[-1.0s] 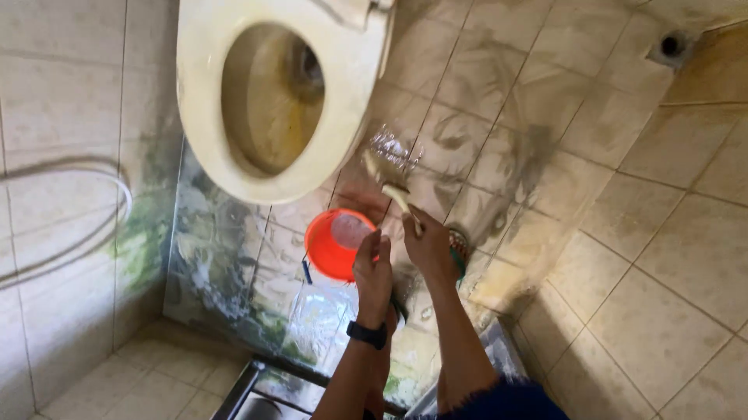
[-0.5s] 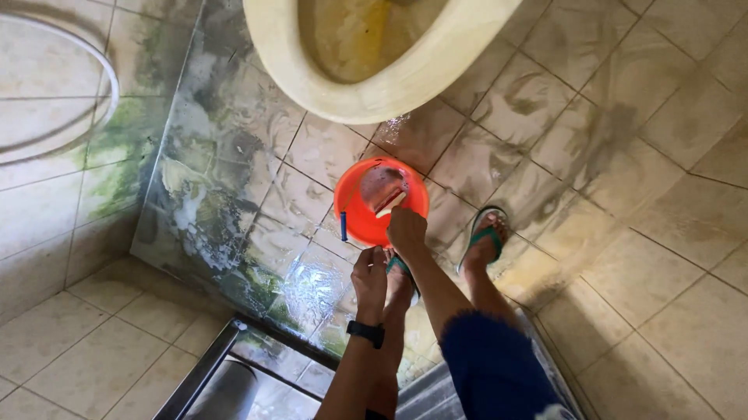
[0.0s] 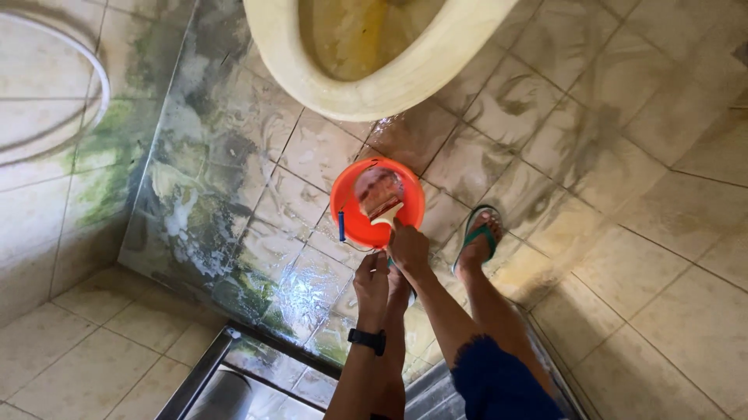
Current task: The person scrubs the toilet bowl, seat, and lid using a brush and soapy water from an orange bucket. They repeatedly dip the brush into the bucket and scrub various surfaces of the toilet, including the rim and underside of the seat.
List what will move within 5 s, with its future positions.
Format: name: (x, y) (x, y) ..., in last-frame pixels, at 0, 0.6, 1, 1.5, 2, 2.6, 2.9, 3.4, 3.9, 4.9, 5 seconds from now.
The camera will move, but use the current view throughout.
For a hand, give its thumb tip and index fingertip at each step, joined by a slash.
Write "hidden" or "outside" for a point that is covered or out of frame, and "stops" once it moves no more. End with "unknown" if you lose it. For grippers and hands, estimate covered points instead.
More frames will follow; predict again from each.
brush with cream handle: (387, 211) (441, 167) outside outside outside (499, 1) (472, 59) (457, 135) (454, 111) (424, 121) (409, 142)
left hand: (383, 256)/(386, 255) (458, 212)/(459, 213) outside/(562, 2) outside outside (476, 106)/(490, 106) (468, 137)/(477, 142) (431, 205)/(445, 207) (413, 183)/(429, 184) (411, 172)/(427, 172) (403, 185)/(420, 184)
right hand: (393, 233)/(396, 223) (458, 199)/(451, 190) outside outside outside (505, 38)/(497, 37) (477, 99)/(464, 103) (449, 177)/(441, 182) (447, 153)/(443, 142) (425, 157)/(414, 152) (418, 171)/(406, 172)

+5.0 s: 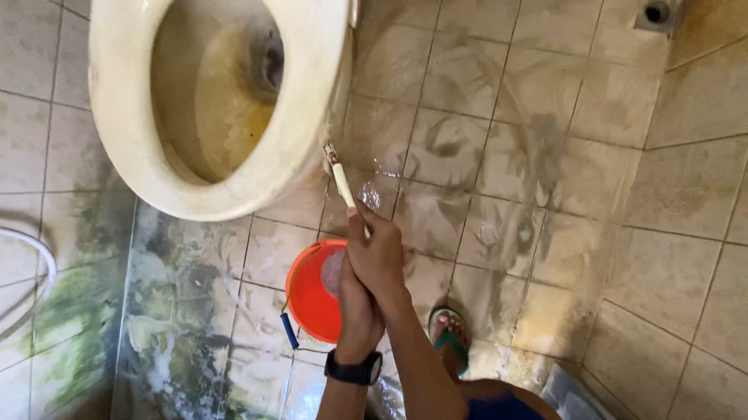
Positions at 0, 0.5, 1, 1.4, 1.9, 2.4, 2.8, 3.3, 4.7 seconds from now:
brush with cream handle: (339, 178) (352, 133) (348, 167) (320, 208) (324, 206) (344, 202) (303, 217) (323, 310) (256, 293)
orange bucket with blue handle grip: (324, 291) (324, 291) (324, 291) (324, 291) (324, 291) (324, 291) (324, 291) (324, 291) (298, 271)
left hand: (354, 233)/(380, 228) (355, 226)/(375, 208) (326, 251)/(343, 228) (331, 253)/(335, 232) (333, 265)/(339, 244) (333, 273)/(343, 252) (308, 297)/(315, 286) (314, 320)/(344, 314) (248, 302)/(251, 296)
right hand: (360, 209)/(350, 215) (367, 172)/(367, 187) (354, 203)/(347, 200) (328, 237)/(325, 237) (328, 253)/(327, 252) (335, 262)/(336, 260) (312, 271)/(316, 270) (332, 304)/(337, 303) (272, 308)/(277, 310)

